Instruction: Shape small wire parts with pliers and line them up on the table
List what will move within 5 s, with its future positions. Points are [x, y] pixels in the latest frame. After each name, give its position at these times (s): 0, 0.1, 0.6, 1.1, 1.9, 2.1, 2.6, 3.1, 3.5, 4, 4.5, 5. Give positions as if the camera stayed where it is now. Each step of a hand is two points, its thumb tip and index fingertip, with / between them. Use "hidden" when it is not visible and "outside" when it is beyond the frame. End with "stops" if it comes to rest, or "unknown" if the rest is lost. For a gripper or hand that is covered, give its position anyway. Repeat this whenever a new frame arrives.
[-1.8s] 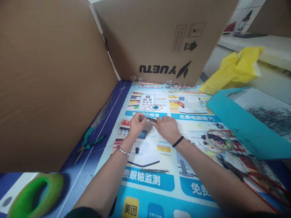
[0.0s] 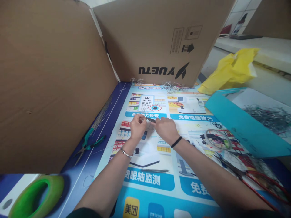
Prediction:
small dark pliers: [153, 121] [153, 120] [153, 121] [154, 120] [157, 118] [157, 118] [157, 120] [158, 121] [157, 125] stops
thin silver wire piece: [146, 118] [146, 118] [146, 119] [147, 118] [144, 115] [145, 115] [146, 117] [132, 112] stops
left hand: [145, 119]/[144, 118] [145, 119]/[144, 118] [145, 119]/[144, 118] [147, 119]/[145, 117] [143, 116]/[143, 117] [143, 116]/[143, 116] [145, 117]/[145, 118] [130, 111]/[130, 112] [132, 111]/[132, 113] stops
right hand: [152, 124]/[159, 123] [152, 124]/[159, 123] [152, 124]/[159, 124] [153, 123]/[160, 123] [156, 120]/[163, 121] [155, 121]/[162, 121] [155, 122]/[161, 122] [156, 124]/[163, 123] [156, 128]/[163, 127] stops

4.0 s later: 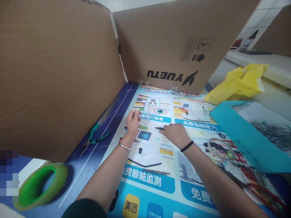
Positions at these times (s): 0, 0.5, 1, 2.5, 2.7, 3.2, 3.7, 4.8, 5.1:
small dark pliers: [161, 128] [161, 127] [161, 127] [160, 127] [161, 126] [164, 121] [163, 121] [167, 118] [169, 118]
thin silver wire piece: [140, 113] [140, 113] [140, 113] [140, 114] [143, 115] [158, 122] [158, 123] [154, 120] [153, 119]
left hand: [139, 111]/[140, 113] [139, 111]/[140, 114] [138, 111]/[140, 114] [139, 112]/[140, 115] [142, 112]/[143, 117] [157, 123]/[156, 126] [156, 123]/[156, 126] [153, 119]/[152, 122] [152, 118]/[150, 121]
right hand: [161, 131]/[167, 132] [160, 129]/[167, 129] [161, 129]/[167, 130] [159, 130]/[166, 130] [161, 129]/[167, 128] [163, 124]/[170, 123] [162, 124]/[169, 125] [165, 120]/[168, 126] [167, 119]/[170, 123]

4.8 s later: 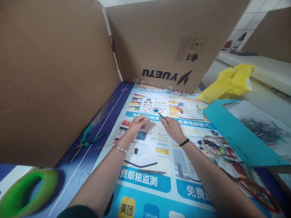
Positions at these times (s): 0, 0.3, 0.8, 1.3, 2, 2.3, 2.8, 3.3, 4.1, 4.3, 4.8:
small dark pliers: [162, 117] [164, 117] [164, 117] [160, 121] [159, 122] [159, 122] [159, 122] [159, 123] [158, 123] [158, 123] [160, 121]
left hand: [149, 119]/[147, 122] [148, 117]/[145, 121] [148, 118]/[146, 122] [148, 117]/[146, 121] [150, 119]/[147, 123] [150, 119]/[147, 122] [150, 118]/[147, 122] [152, 123]/[151, 122] [151, 125]/[151, 123] [151, 125]/[150, 122] [149, 123]/[147, 120]
right hand: [161, 119]/[164, 125] [162, 118]/[166, 122] [162, 119]/[167, 122] [157, 123]/[164, 124] [157, 125]/[163, 124] [158, 126]/[164, 124] [157, 125]/[164, 124] [156, 125]/[162, 125] [156, 125]/[162, 126] [156, 125]/[162, 125] [158, 123]/[163, 123]

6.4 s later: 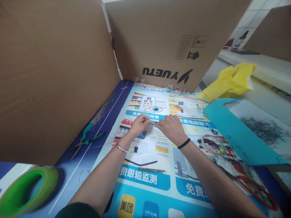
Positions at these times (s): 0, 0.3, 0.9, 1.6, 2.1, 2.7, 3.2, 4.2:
small dark pliers: [156, 124] [156, 123] [156, 123] [157, 123] [156, 122] [157, 123] [161, 119] [161, 119]
right hand: [157, 127]/[162, 124] [157, 126]/[162, 124] [156, 126]/[162, 124] [156, 126]/[162, 124] [157, 125]/[162, 124] [156, 126]/[162, 125] [160, 122]/[166, 121] [161, 122]/[166, 120]

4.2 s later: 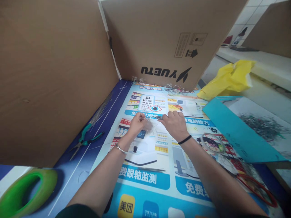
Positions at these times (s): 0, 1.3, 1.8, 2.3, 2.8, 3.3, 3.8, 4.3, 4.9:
small dark pliers: [160, 118] [158, 119] [161, 121] [159, 125] [158, 124] [157, 123] stops
left hand: [147, 120]/[145, 118] [148, 120]/[150, 116] [145, 116]/[146, 119] [146, 116]/[147, 118] [150, 119]/[151, 121] [149, 122]/[150, 123] [148, 122]/[149, 124] [148, 121]/[149, 120] [149, 119]/[148, 120]
right hand: [160, 121]/[165, 119] [159, 121]/[164, 120] [159, 123]/[166, 123] [158, 127]/[165, 127] [157, 127]/[164, 126] [157, 126]/[163, 125] [158, 124]/[164, 122] [157, 124]/[164, 123] [156, 124]/[163, 124]

